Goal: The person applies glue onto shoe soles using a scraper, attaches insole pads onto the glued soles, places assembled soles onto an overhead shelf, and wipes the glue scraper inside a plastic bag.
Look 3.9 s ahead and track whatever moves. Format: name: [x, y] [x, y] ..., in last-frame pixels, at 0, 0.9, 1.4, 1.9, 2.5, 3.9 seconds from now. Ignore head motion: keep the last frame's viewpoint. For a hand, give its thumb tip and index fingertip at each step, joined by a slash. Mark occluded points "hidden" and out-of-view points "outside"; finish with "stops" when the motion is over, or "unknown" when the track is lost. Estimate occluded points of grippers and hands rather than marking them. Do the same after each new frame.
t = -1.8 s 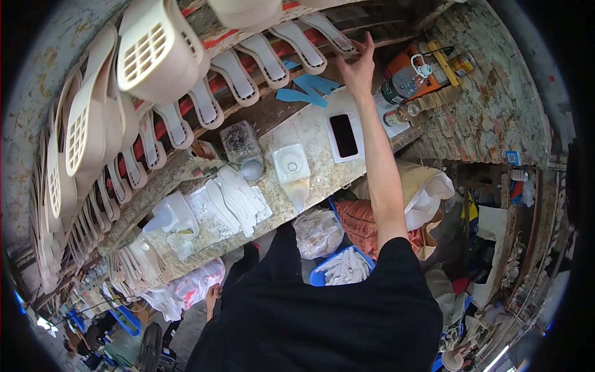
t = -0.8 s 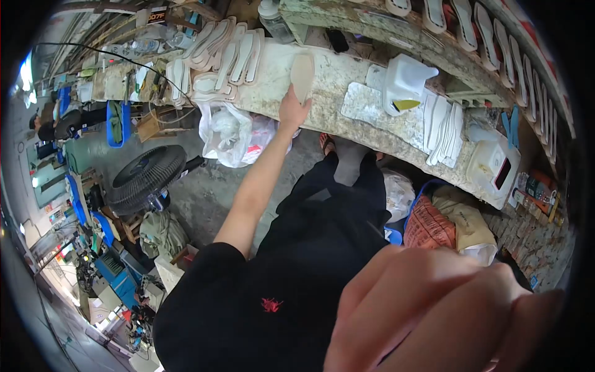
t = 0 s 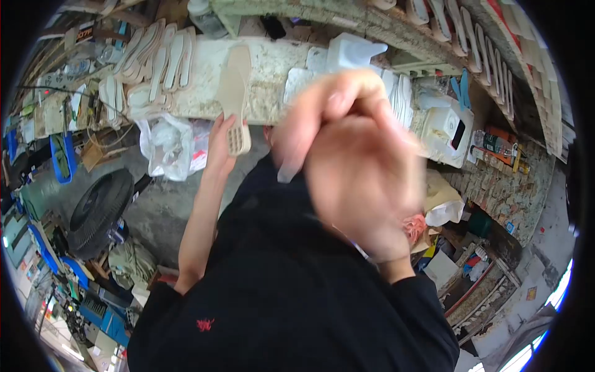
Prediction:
cream shoe sole with grid heel: [235, 98] [265, 110] [276, 117] [272, 113] hidden hidden
left hand: [230, 118]/[234, 109] [242, 122]/[263, 88] [255, 127]/[271, 97] [252, 125]/[267, 95] unknown
right hand: [388, 106]/[327, 106] [364, 92]/[364, 93] [355, 89]/[355, 89] [350, 89]/[352, 87] [352, 90]/[354, 89] [354, 93]/[354, 88]

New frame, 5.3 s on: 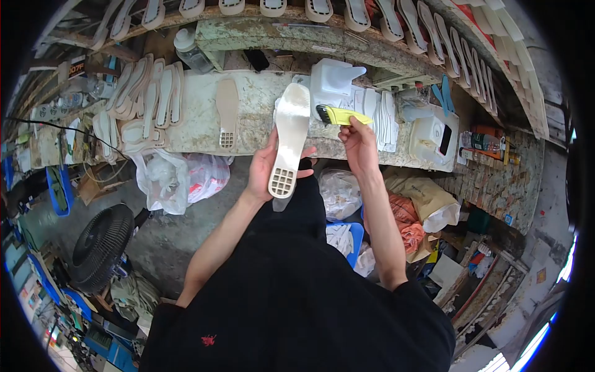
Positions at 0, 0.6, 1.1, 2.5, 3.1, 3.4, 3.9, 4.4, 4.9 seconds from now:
cream shoe sole with grid heel: [290, 139] [301, 153] [300, 145] [252, 124] [247, 123] [261, 130] [272, 142] [278, 145] [288, 153]
yellow glue brush: [344, 116] [339, 142] [324, 170] [332, 177] [285, 230] [312, 168] [320, 210] [376, 150] [369, 116]
left hand: [271, 145]/[284, 121] [272, 170]/[288, 127] [253, 162]/[295, 133] [188, 132]/[235, 84] [198, 123]/[242, 87] [214, 138]/[256, 101] [222, 153]/[261, 112] [227, 157]/[266, 116] [234, 166]/[277, 123]
right hand: [353, 118]/[348, 119] [338, 144]/[340, 136] [328, 164]/[323, 157] [330, 181]/[330, 171] [294, 232]/[280, 221] [320, 172]/[320, 162] [321, 204]/[317, 202] [375, 157]/[377, 148] [366, 123]/[369, 117]

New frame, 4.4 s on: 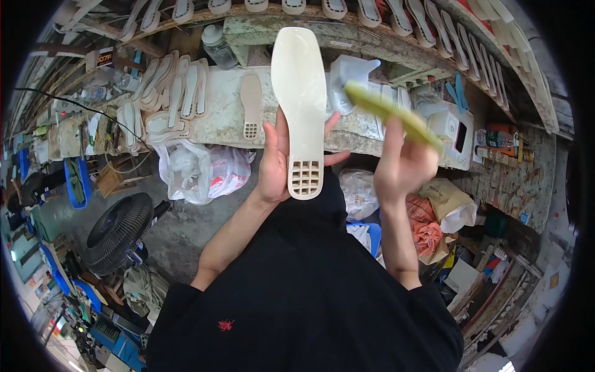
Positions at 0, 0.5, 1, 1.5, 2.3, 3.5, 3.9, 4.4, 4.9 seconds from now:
cream shoe sole with grid heel: [304, 113] [313, 120] [304, 116] [319, 129] [311, 111] [288, 99] [307, 122] [314, 132] [297, 127]
yellow glue brush: [390, 113] [382, 88] [350, 132] [404, 58] [365, 98] [343, 151] [393, 98] [381, 93] [362, 101]
left hand: [258, 121]/[293, 90] [265, 127]/[303, 96] [263, 131]/[291, 97] [271, 132]/[308, 107] [265, 113]/[306, 91] [246, 102]/[282, 74] [267, 128]/[299, 101] [271, 131]/[306, 110] [259, 126]/[292, 107]
right hand: [390, 119]/[390, 111] [380, 93]/[383, 89] [349, 129]/[349, 120] [399, 63]/[398, 59] [367, 102]/[368, 95] [347, 151]/[345, 143] [388, 106]/[392, 98] [380, 94]/[379, 85] [365, 102]/[365, 101]

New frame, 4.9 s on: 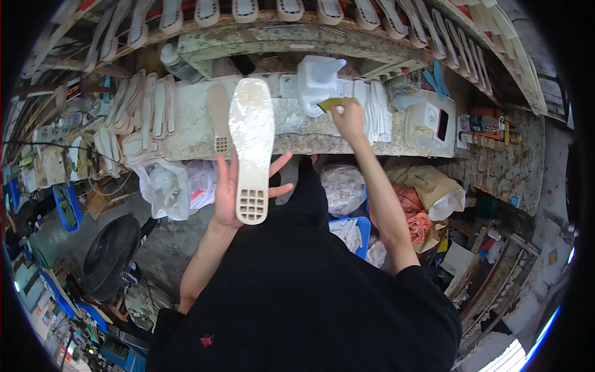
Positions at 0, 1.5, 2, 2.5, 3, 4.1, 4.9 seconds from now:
cream shoe sole with grid heel: [253, 151] [335, 125] [324, 128] [323, 132] [289, 133] [266, 138] [267, 135]
white insole pad with red marks: hidden [420, 122] [337, 122] [327, 127] [288, 129] [267, 135] [267, 132]
left hand: [215, 156]/[247, 130] [306, 122]/[332, 113] [319, 148]/[327, 113] [325, 180]/[323, 118] [297, 177]/[280, 122] [275, 179]/[256, 128] [274, 175]/[257, 125]
right hand: [332, 105]/[333, 104] [437, 104]/[441, 83] [350, 94]/[354, 61] [343, 95]/[353, 62] [355, 92]/[368, 77] [328, 108]/[329, 108] [326, 113]/[325, 110]

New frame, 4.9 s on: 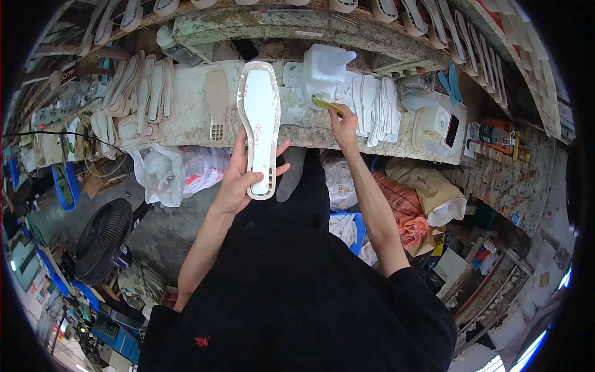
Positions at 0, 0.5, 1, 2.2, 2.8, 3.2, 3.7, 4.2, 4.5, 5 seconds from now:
cream shoe sole with grid heel: [260, 131] [276, 130] [291, 136] [246, 125] [296, 119] [380, 123] [479, 121] [523, 128] [522, 113] [507, 91]
yellow glue brush: [327, 105] [341, 104] [337, 94] [338, 91] [329, 97] hidden hidden hidden hidden hidden
white insole pad with red marks: [260, 128] [277, 127] [292, 134] [245, 125] [295, 118] [382, 123] [479, 121] [523, 128] [523, 114] [527, 113]
left hand: [264, 177]/[250, 119] [270, 173]/[266, 116] [278, 184]/[282, 119] [220, 150]/[235, 116] [263, 144]/[276, 106] [357, 140]/[359, 108] [488, 135]/[464, 107] [526, 128]/[514, 113] [526, 109]/[521, 105] [515, 93]/[506, 88]
right hand: [331, 108]/[330, 104] [353, 106]/[346, 108] [341, 104]/[341, 89] [339, 90]/[342, 93] [330, 105]/[336, 103] [439, 166]/[443, 164] [453, 128]/[467, 127] [458, 125]/[472, 129] [463, 157]/[470, 158] [450, 179]/[457, 176]

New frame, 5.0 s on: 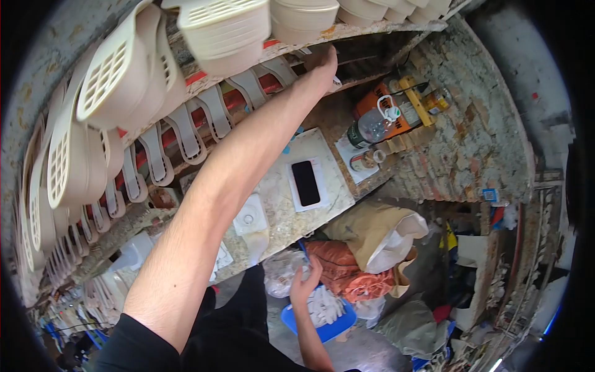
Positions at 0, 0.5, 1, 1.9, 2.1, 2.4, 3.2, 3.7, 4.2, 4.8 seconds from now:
cream shoe sole with grid heel: [314, 61] [306, 72] [306, 72] hidden hidden hidden hidden hidden hidden hidden
white insole pad with red marks: [320, 72] [306, 70] [306, 70] hidden hidden hidden hidden hidden hidden hidden
cream shoe sole with grid heel: hidden hidden hidden [120, 293] [116, 303] [116, 311] [107, 328] [110, 330] stops
left hand: [326, 47]/[316, 57] [318, 93]/[316, 81] [188, 301]/[184, 277] [130, 302]/[119, 299] [127, 313]/[118, 310] [119, 318]/[117, 312] [102, 331]/[101, 322] [106, 334]/[106, 322] stops
right hand: [302, 268]/[312, 258] [334, 102]/[367, 87] [344, 118]/[363, 106] [145, 280]/[150, 271] [141, 279]/[145, 276] [143, 283]/[145, 281] [143, 285]/[143, 281] [146, 282]/[147, 279] [143, 287]/[143, 285] [146, 284]/[147, 281]

